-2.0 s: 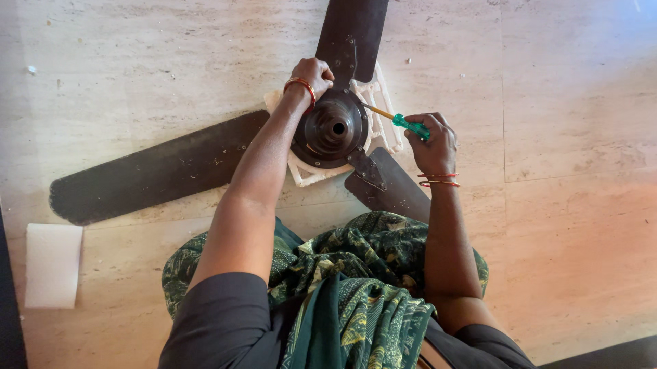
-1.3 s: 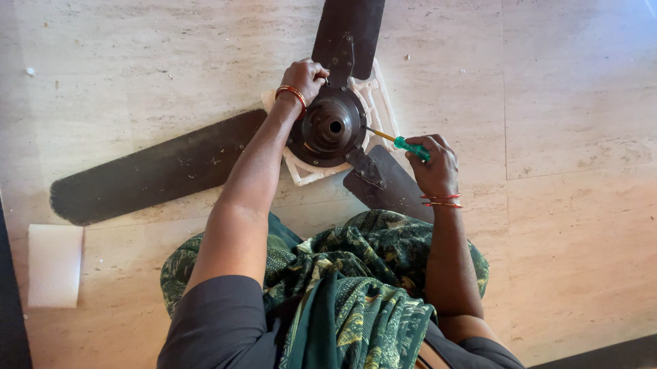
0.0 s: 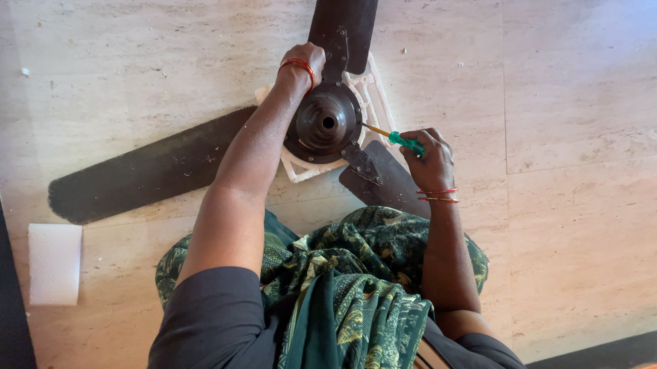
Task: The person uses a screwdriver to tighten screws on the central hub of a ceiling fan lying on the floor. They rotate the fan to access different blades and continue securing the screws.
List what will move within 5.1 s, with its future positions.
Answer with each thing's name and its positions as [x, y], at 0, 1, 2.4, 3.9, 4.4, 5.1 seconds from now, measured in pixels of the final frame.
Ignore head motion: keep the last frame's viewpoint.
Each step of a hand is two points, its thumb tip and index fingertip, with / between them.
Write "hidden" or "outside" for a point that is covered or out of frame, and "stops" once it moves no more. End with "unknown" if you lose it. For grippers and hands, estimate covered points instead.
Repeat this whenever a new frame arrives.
left hand: [315, 73]/[312, 69] [317, 75]/[316, 67] [322, 69]/[326, 64] [326, 71]/[319, 66] [324, 68]/[318, 67] [322, 73]/[316, 73]

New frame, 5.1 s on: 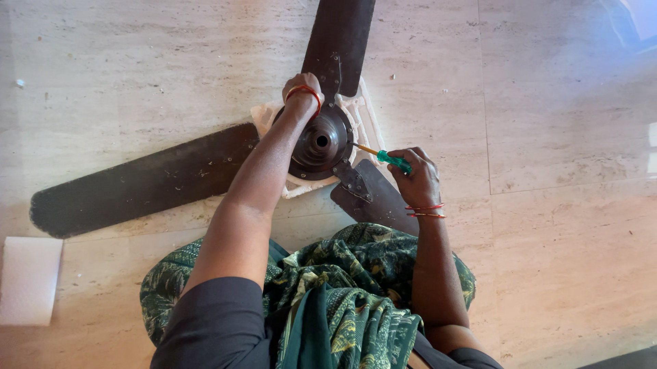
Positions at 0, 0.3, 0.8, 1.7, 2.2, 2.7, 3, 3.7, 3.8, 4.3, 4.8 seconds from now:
green-handled screwdriver: [382, 156] [383, 156] [383, 156] [382, 156] [381, 156] [382, 156] [381, 156] [381, 156] [385, 146] [376, 110] [373, 95]
left hand: [317, 95]/[310, 95] [319, 97]/[315, 92] [319, 95]/[312, 94] [320, 92]/[315, 89] [321, 89]/[317, 88] [321, 92]/[315, 88] [316, 90]/[313, 90] [309, 122]/[298, 106] [309, 145]/[298, 128] [338, 150]/[330, 141] [337, 149]/[329, 144]
right hand: [389, 167]/[391, 155] [390, 166]/[391, 155] [390, 167]/[392, 155] [389, 166]/[391, 154] [388, 165]/[390, 154] [387, 165]/[389, 154] [387, 167]/[389, 154] [386, 165]/[388, 153] [390, 158]/[393, 147] [383, 121]/[382, 110] [381, 104]/[380, 93]

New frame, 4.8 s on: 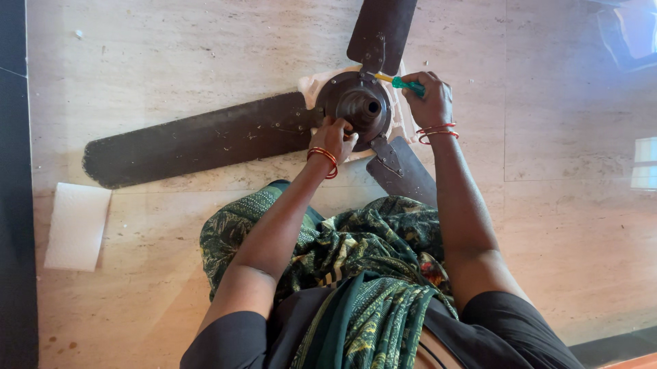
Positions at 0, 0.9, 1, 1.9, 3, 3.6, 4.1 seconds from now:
green-handled screwdriver: [397, 82] [390, 74] [389, 71] [392, 67] [379, 58] [380, 54] [382, 54]
right hand: [405, 91]/[405, 80] [404, 81]/[395, 73] [403, 76]/[394, 69] [406, 70]/[398, 63] [379, 53]/[387, 49] [380, 54]/[392, 31] [389, 59]/[393, 28]

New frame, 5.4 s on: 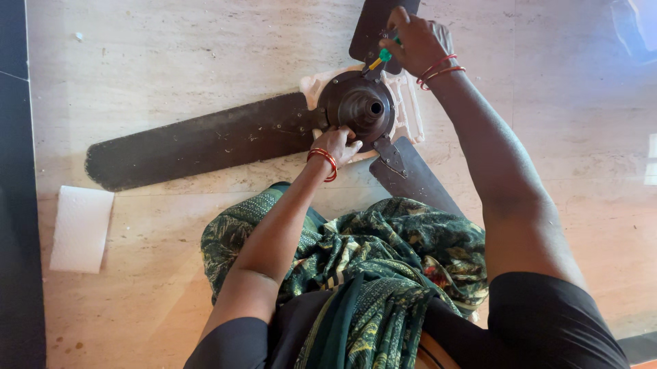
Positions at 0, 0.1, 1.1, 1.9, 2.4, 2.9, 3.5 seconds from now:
green-handled screwdriver: [384, 55] [387, 55] [382, 54] [379, 54] [377, 52] [378, 55] [373, 71]
left hand: [361, 143]/[351, 137] [361, 143]/[350, 136] [362, 141]/[350, 134] [360, 141]/[351, 135] [358, 144]/[349, 136] [356, 158]/[350, 150] [345, 177]/[337, 165]
right hand: [382, 45]/[393, 24] [387, 46]/[396, 24] [379, 53]/[388, 37] [382, 59]/[388, 42] [378, 49]/[398, 33] [382, 54]/[400, 40] [394, 73]/[387, 66]

